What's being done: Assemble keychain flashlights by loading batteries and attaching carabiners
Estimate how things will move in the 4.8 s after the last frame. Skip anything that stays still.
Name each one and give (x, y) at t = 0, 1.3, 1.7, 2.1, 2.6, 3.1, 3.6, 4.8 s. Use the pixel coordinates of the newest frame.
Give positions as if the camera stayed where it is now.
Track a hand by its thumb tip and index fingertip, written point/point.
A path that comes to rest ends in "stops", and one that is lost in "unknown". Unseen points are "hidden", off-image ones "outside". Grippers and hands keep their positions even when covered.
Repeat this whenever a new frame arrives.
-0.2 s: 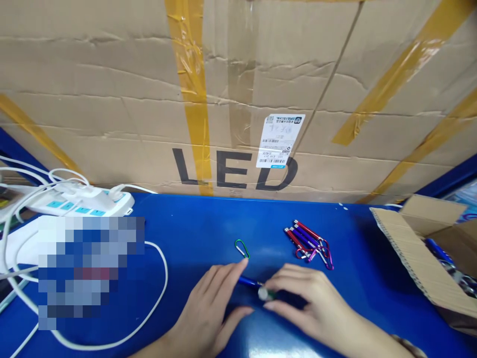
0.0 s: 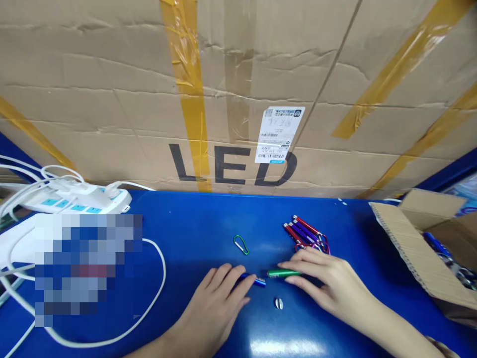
blue flashlight body: (253, 280) hidden hidden (243, 285) (237, 287) (240, 291) (241, 290) (239, 285)
green flashlight body: (282, 272) (282, 259) stops

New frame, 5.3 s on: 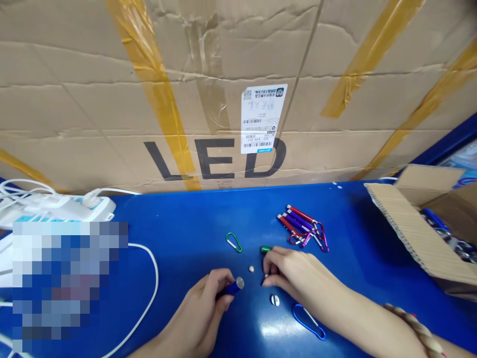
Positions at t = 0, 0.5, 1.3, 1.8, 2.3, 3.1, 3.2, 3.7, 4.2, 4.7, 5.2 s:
blue flashlight body: (232, 288) (234, 289) (231, 288) (237, 294) (234, 292) (217, 268) (219, 270) (225, 281) (223, 282) (223, 285) (229, 290)
silver flashlight end cap: (274, 299) (274, 299) (274, 299) (274, 299) (274, 299) (274, 299) (274, 299) (274, 299) (274, 299) (263, 287) (250, 275)
silver button battery: (266, 275) (251, 275) (259, 281) (262, 284) (243, 287) hidden hidden hidden hidden hidden hidden
silver button battery: (251, 268) (251, 268) (251, 268) (251, 268) (251, 268) (241, 270) (240, 271) (231, 272) (232, 273) (231, 277) hidden
left hand: (223, 293)/(234, 289) (226, 292)/(235, 288) (223, 291)/(234, 286) (225, 296)/(238, 290) (226, 297)/(236, 292) (215, 272)/(220, 270) (216, 276)/(221, 274) (220, 287)/(227, 285) (220, 287)/(227, 284) (220, 289)/(228, 279) (219, 295)/(231, 287)
right hand: (263, 279)/(267, 276) (258, 278)/(243, 275) (252, 276)/(246, 272) (259, 292)/(263, 285) (245, 287)/(245, 292) (227, 267)/(225, 270) (230, 269)/(229, 268) (229, 273)/(228, 273) (237, 296)/(232, 284) (257, 308)/(260, 305) (244, 274)/(242, 266)

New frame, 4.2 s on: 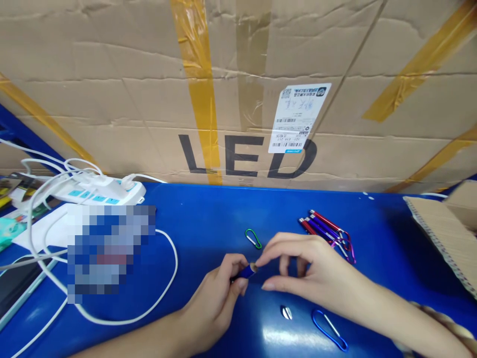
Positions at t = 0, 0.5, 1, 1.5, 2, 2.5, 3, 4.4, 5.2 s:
blue flashlight body: (245, 272) (245, 275) (251, 281) (259, 292) (255, 291) (251, 285) (245, 269) (240, 267) (240, 270)
silver flashlight end cap: (286, 312) (278, 293) (270, 271) (275, 294) (268, 290) (266, 278) (252, 259) (300, 192) (300, 192)
silver button battery: (253, 266) (253, 269) hidden hidden hidden hidden hidden (275, 244) (275, 244)
left hand: (242, 277)/(249, 275) (242, 278)/(250, 271) (240, 284)/(252, 279) (248, 292)/(264, 290) (247, 295)/(265, 282) (248, 291)/(261, 279) (247, 275)/(253, 271) (244, 271)/(246, 270) (245, 274)/(248, 271)
right hand: (262, 287)/(257, 275) (276, 304)/(279, 302) (269, 267)/(267, 260) (264, 297)/(274, 298) (256, 302)/(272, 299) (261, 283)/(269, 284) (327, 329)/(304, 297) (339, 193)/(332, 191) (326, 195)/(328, 196)

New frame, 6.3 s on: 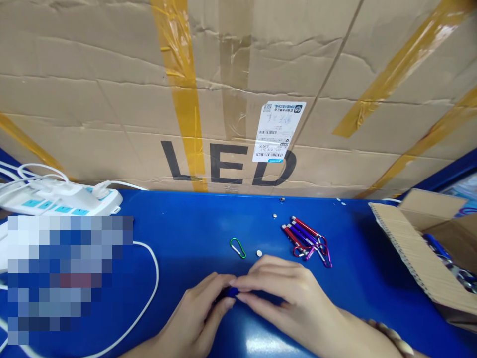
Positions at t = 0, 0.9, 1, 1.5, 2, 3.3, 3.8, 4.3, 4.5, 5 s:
blue flashlight body: (231, 291) (228, 289) (228, 289) (225, 291) (223, 296) (226, 287) (229, 295) (232, 291) stops
silver button battery: (274, 216) (274, 216) (274, 216) (274, 216) (274, 216) (270, 231) (237, 283) hidden hidden hidden
right hand: (240, 297)/(225, 287) (258, 259)/(245, 253) (257, 257)/(243, 249) (249, 299)/(225, 292) (248, 300)/(230, 292) (272, 230)/(272, 232) (243, 288)/(234, 291) (273, 215)/(267, 208) (285, 202)/(277, 197) (282, 206)/(277, 200)

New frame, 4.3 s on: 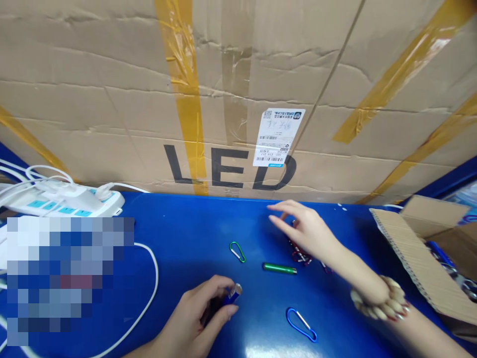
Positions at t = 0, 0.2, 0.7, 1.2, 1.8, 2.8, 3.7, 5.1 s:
blue flashlight body: (230, 296) (230, 297) (232, 298) (231, 296) (232, 300) (234, 308) (231, 313) (222, 298)
green flashlight body: (279, 267) (279, 267) (279, 267) (279, 267) (279, 267) (279, 267) (279, 267) (261, 262)
silver flashlight end cap: (282, 206) (282, 206) (283, 208) (246, 278) (246, 292) (244, 300) (237, 306) (232, 290)
left hand: (232, 304)/(238, 296) (231, 306)/(238, 297) (233, 306)/(239, 298) (231, 302)/(245, 293) (233, 307)/(244, 297) (238, 311)/(249, 292) (236, 315)/(238, 325) (227, 297)/(224, 314)
right hand: (273, 220)/(267, 212) (285, 206)/(277, 201) (282, 210)/(277, 204) (244, 282)/(247, 281) (240, 300)/(249, 303) (234, 318)/(250, 313) (237, 307)/(240, 319) (266, 264)/(256, 259)

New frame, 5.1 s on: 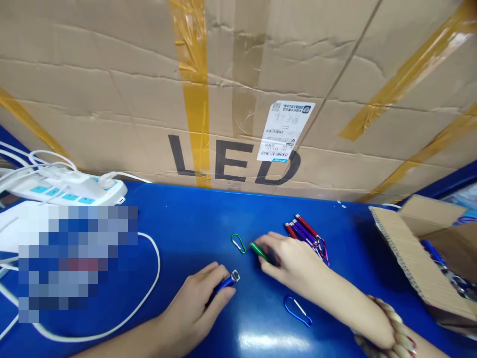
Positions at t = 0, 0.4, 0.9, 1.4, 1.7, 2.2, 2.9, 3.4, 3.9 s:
blue flashlight body: (224, 284) (222, 281) (222, 279) (223, 289) (223, 287) (202, 270) (199, 269) stops
green flashlight body: (262, 253) (235, 242) (400, 225) hidden hidden hidden hidden hidden hidden
blue carabiner: (298, 310) (298, 310) (298, 310) (298, 310) (282, 296) (230, 263) (225, 260) (218, 273) (223, 266)
silver flashlight end cap: (236, 276) (232, 273) (232, 274) (233, 282) (233, 281) (206, 249) (202, 248) stops
left hand: (229, 284)/(226, 299) (229, 280)/(226, 297) (229, 279)/(219, 302) (229, 287)/(220, 314) (230, 287)/(222, 313) (221, 265)/(211, 280) (222, 265)/(208, 280) (218, 266)/(208, 280) (217, 259)/(209, 272)
right hand: (266, 254)/(256, 250) (244, 245)/(236, 244) (382, 233)/(388, 237) (300, 317)/(288, 288) (276, 301)/(268, 301) (231, 263)/(226, 254) (227, 263)/(215, 258) (220, 281)/(212, 271) (222, 289)/(211, 261)

